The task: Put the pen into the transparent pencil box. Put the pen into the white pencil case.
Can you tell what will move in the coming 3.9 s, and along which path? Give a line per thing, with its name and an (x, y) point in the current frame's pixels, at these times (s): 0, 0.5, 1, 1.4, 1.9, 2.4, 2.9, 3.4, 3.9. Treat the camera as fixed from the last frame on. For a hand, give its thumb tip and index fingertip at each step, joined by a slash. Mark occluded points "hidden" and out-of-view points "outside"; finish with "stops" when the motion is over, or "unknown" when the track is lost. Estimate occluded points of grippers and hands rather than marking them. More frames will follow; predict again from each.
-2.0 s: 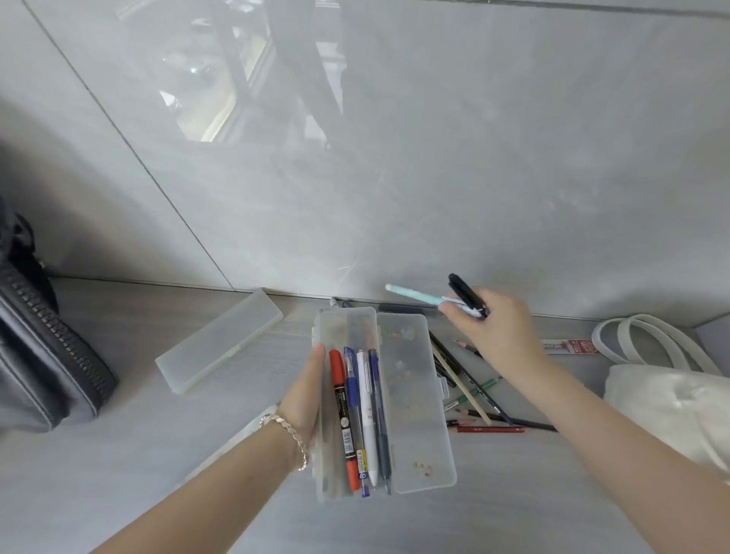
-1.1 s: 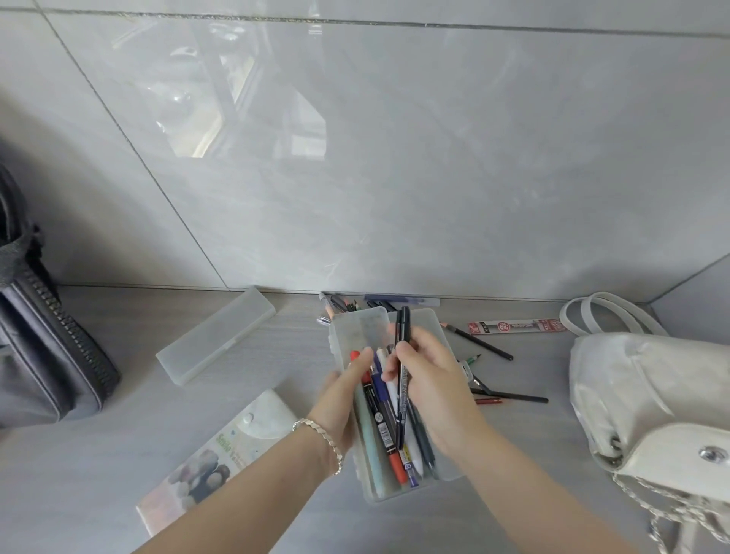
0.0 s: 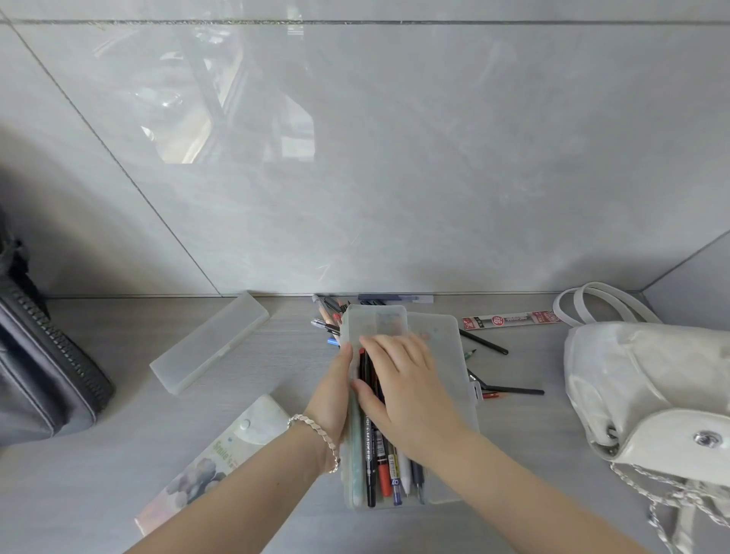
transparent pencil box with stickers: (388, 406) (376, 396) (378, 396) (372, 393) (257, 372) (219, 380) stops
light blue pen: (356, 445) (334, 429) hidden hidden hidden hidden hidden hidden hidden
black marker: (368, 428) (344, 416) hidden hidden hidden hidden hidden hidden hidden
white pencil case with cartoon print: (210, 471) (210, 471) (210, 471) (210, 471) (210, 471) (210, 471) (275, 451) (323, 426) (336, 415)
left hand: (354, 342)/(389, 350) (323, 336)/(369, 360) (366, 360)/(376, 365) (374, 365)/(367, 367) (296, 375)/(257, 336) (261, 375)/(244, 342) (323, 445)/(309, 373) (389, 433)/(389, 335) (360, 411)/(341, 384)
right hand: (356, 377)/(363, 345) (466, 328)/(432, 349) (368, 386)/(385, 355) (373, 383)/(382, 369) (329, 345)/(309, 371) (352, 386)/(347, 392) (359, 402)/(358, 380) (406, 385)/(407, 337) (470, 341)/(476, 359)

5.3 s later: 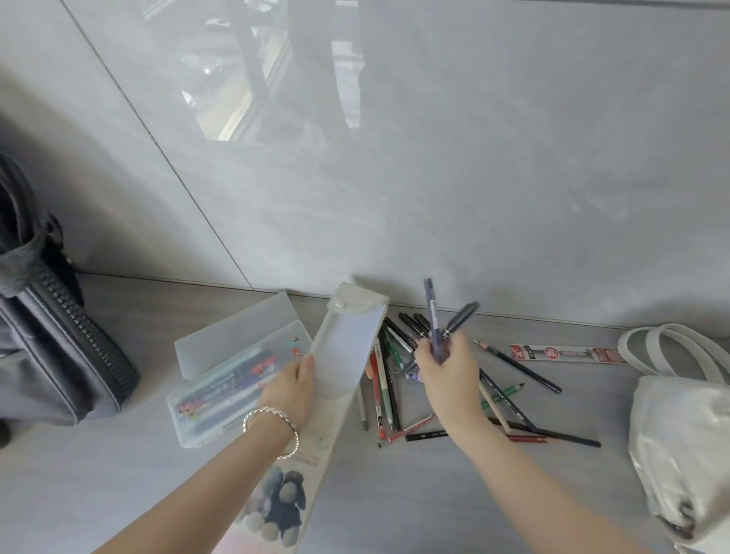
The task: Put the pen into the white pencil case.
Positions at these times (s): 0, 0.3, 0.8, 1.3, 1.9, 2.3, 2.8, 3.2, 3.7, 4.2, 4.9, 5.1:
white pencil case with cartoon print: (306, 440) (334, 461) (361, 478) (404, 487) (437, 458) (424, 420) (412, 445) (410, 492) (391, 506) (381, 500) (308, 460) (302, 452)
black gel pen: (447, 331) (387, 347) (378, 367) (423, 390) (454, 400) (449, 363) (427, 385) (420, 384) (410, 384) (400, 383) (324, 370) (317, 366)
dark blue pen with clear cap: (433, 320) (366, 362) (488, 338) (490, 398) (447, 401) (421, 363) (409, 386) hidden hidden hidden hidden hidden
red and white refill packet: (567, 354) (567, 354) (567, 354) (567, 354) (567, 354) (565, 354) (516, 343) (424, 398) (450, 371) (423, 390) (350, 366) (342, 360)
left hand: (305, 353)/(311, 388) (339, 349)/(344, 382) (359, 353)/(357, 386) (395, 364)/(389, 386) (411, 357)/(408, 386) (398, 338)/(390, 364) (385, 357)/(380, 388) (393, 366)/(388, 398) (385, 374)/(377, 409) (375, 367)/(366, 404) (296, 365)/(303, 396) (288, 365)/(294, 387)
right hand: (421, 338)/(424, 346) (363, 383)/(372, 375) (446, 366)/(461, 370) (474, 358)/(498, 336) (456, 371)/(470, 328) (574, 359)/(555, 336) (537, 344)/(518, 339) (422, 419)/(409, 401) (465, 384)/(441, 372) (462, 372)/(447, 345) (438, 420)/(417, 411) (419, 425)/(414, 409)

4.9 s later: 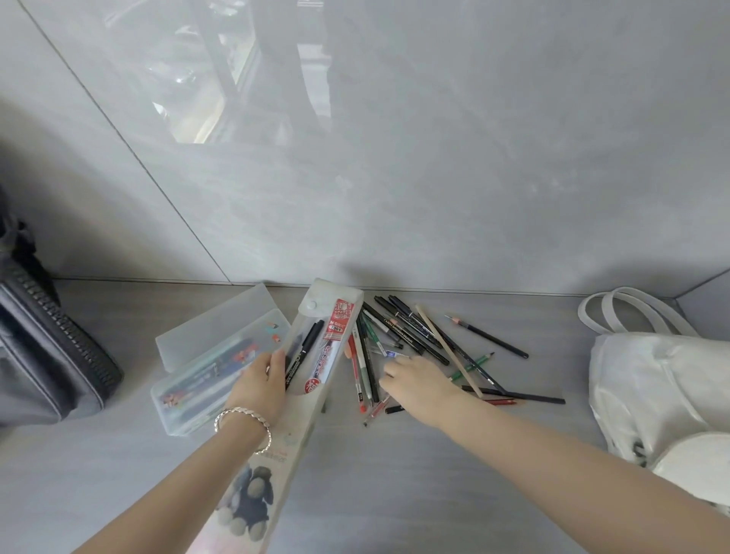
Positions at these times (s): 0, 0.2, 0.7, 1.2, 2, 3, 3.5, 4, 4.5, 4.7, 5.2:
white pencil case with cartoon print: (285, 423) (283, 418) (279, 418) (310, 426) (333, 437) (269, 394) (273, 404) (294, 430) (338, 452) (343, 457) (285, 398)
black gel pen: (303, 352) (296, 349) (295, 343) (336, 349) (356, 367) (284, 316) (286, 326) (319, 349) hidden hidden hidden
red and white refill packet: (327, 346) (318, 341) (316, 335) (351, 366) hidden (293, 311) (293, 323) (328, 354) (379, 399) (388, 408) (327, 315)
pair of red pens: (359, 377) (359, 370) (355, 334) (391, 309) (376, 357) (279, 337) (278, 343) (309, 361) hidden hidden hidden
pair of pink and green-white pens: hidden hidden hidden hidden (336, 318) (342, 350) (345, 362) (394, 314) (377, 369) (362, 399) (304, 328)
left hand: (276, 348)/(283, 377) (267, 348)/(275, 370) (265, 344)/(271, 368) (307, 344)/(311, 374) (339, 345)/(337, 378) (250, 325)/(260, 351) (253, 336)/(262, 362) (284, 353)/(291, 383) (338, 359)/(337, 396) (347, 364)/(347, 398) (277, 320)/(285, 345)
right hand: (415, 391)/(395, 385) (396, 397)/(391, 382) (366, 353)/(368, 345) (362, 319)/(367, 325) (365, 329)/(373, 297) (339, 318)/(340, 305) (347, 369)/(364, 365) (380, 305)/(375, 300) (377, 320)/(386, 294) (359, 363)/(361, 346) (384, 304)/(375, 299)

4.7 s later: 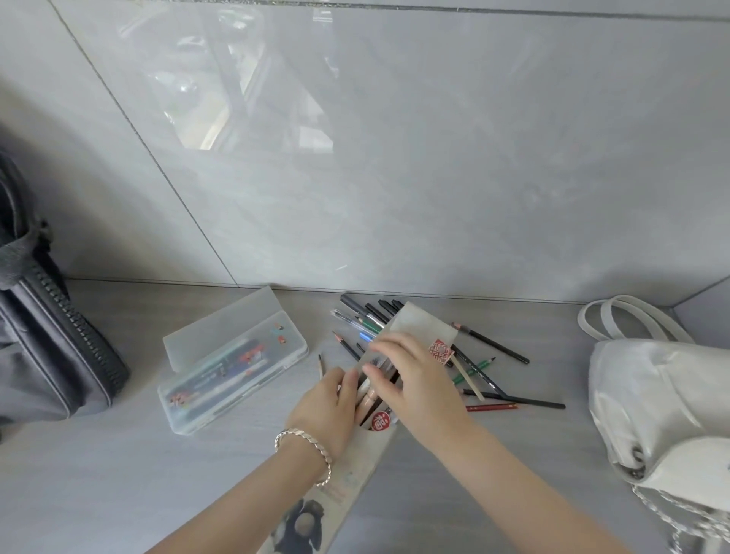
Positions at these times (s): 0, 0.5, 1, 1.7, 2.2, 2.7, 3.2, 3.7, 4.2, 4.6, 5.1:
white pencil case with cartoon print: (348, 455) (291, 397) (271, 385) (291, 400) (327, 419) (336, 431) (303, 417) (278, 418) (299, 431) (311, 428) (258, 410)
red and white refill packet: (394, 406) (337, 319) (310, 315) (335, 330) (369, 366) (358, 355) (348, 345) (313, 345) (334, 382) (364, 348) (304, 325)
pair of pink and green-white pens: (367, 397) (310, 329) (284, 327) (308, 341) (350, 360) (359, 368) (327, 354) (293, 355) hidden hidden hidden
translucent grey pen: (351, 322) hidden hidden (381, 301) (349, 345) (356, 359) (320, 349) (287, 349) hidden hidden hidden
pen with dark grey cap: (363, 312) hidden hidden (413, 285) (385, 309) (388, 354) (351, 356) (320, 353) (346, 385) (326, 367) (302, 345)
clear pen with blue cap: (367, 339) (367, 339) (367, 339) (367, 339) hidden hidden hidden (376, 349) (350, 340) (339, 359) (286, 350)
left hand: (352, 364)/(352, 397) (284, 320)/(292, 345) (256, 318)/(264, 346) (282, 328)/(288, 356) (325, 340)/(325, 371) (335, 349)/(333, 380) (294, 342)/(302, 370) (261, 344)/(274, 360) (293, 355)/(298, 382) (303, 348)/(306, 377) (245, 337)/(254, 362)
right hand: (365, 362)/(367, 347) (388, 307)/(379, 302) (353, 307)/(355, 290) (392, 264)/(396, 255) (362, 303)/(364, 270) (391, 315)/(394, 294) (380, 343)/(375, 339) (394, 356)/(387, 341) (337, 347)/(344, 325) (328, 357)/(336, 332) (384, 362)/(384, 351)

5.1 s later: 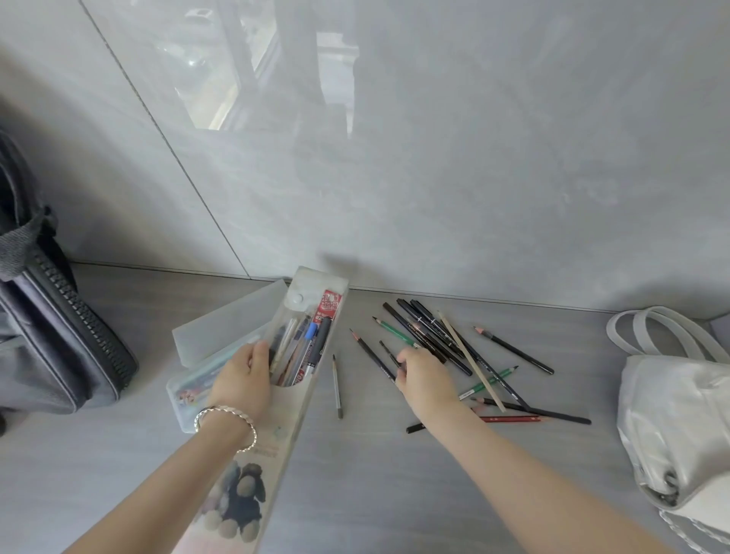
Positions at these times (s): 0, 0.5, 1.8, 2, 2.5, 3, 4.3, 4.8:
white pencil case with cartoon print: (271, 414) (329, 445) (340, 418) (353, 431) (348, 439) (329, 405) (388, 482) (368, 496)
red and white refill packet: (321, 326) (393, 353) (390, 340) (389, 337) (386, 330) (383, 323) (429, 451) (433, 433)
pen with dark grey cap: (317, 346) (380, 391) (390, 362) (389, 359) (385, 352) (381, 345) hidden (442, 446)
clear pen with blue cap: (301, 352) (369, 386) (378, 365) (377, 362) (374, 353) (370, 345) hidden (425, 443)
bunch of black markers: (431, 334) hidden (435, 305) (399, 348) (383, 367) (352, 342) (423, 424) (408, 430)
black marker: hidden hidden hidden (467, 357) (467, 357) (411, 333) (441, 427) (419, 441)
left hand: (259, 337)/(267, 362) (328, 361)/(333, 390) (334, 339)/(336, 368) (349, 344)/(349, 375) (348, 353)/(347, 383) (322, 329)/(328, 359) (399, 392)/(392, 427) (395, 403)/(376, 434)
right hand: (401, 366)/(400, 354) (399, 361)/(413, 335) (424, 284)/(430, 290) (380, 337)/(407, 293) (365, 363)/(382, 323) (420, 340)/(416, 328) (447, 393)/(446, 382) (457, 399)/(465, 361)

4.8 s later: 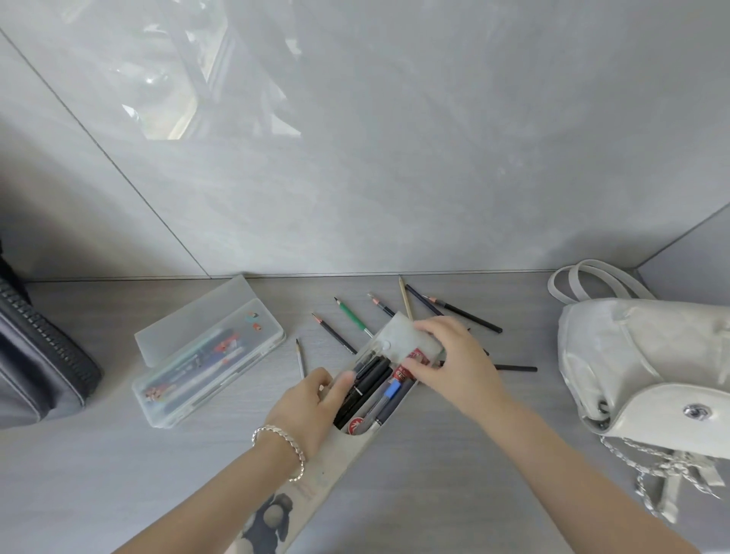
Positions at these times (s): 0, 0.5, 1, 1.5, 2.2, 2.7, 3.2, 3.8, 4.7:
white pencil case with cartoon print: (328, 455) (321, 468) (327, 482) (323, 453) (321, 445) (316, 438) (319, 441) (322, 429) (353, 412)
red and white refill packet: (386, 391) (368, 424) (385, 409) (403, 393) (371, 399) (376, 372) (383, 387) hidden hidden
pen with dark grey cap: (395, 401) (391, 420) (395, 444) (390, 417) (388, 401) (383, 383) (396, 392) hidden hidden
clear pen with blue cap: (382, 403) (380, 419) (384, 442) (379, 412) (380, 397) (375, 380) (385, 392) hidden hidden
bunch of black markers: (362, 391) (364, 397) (369, 423) (361, 399) (360, 380) (350, 368) (359, 378) hidden hidden
black marker: (367, 395) (369, 405) (373, 434) (367, 408) (364, 387) (357, 376) (367, 385) hidden hidden
left hand: (348, 369)/(333, 399) (364, 390)/(328, 397) (368, 408)/(332, 415) (358, 387)/(328, 399) (335, 350)/(329, 377) (323, 347)/(315, 383) (334, 350)/(325, 387) (360, 309)/(358, 339) (400, 379)/(375, 367)
right hand: (405, 358)/(411, 324) (392, 363)/(384, 335) (413, 388)/(397, 361) (452, 312)/(441, 295) (385, 342)/(374, 325) (397, 355)/(392, 334) (398, 333)/(428, 291) (390, 347)/(370, 373) (412, 334)/(422, 374)

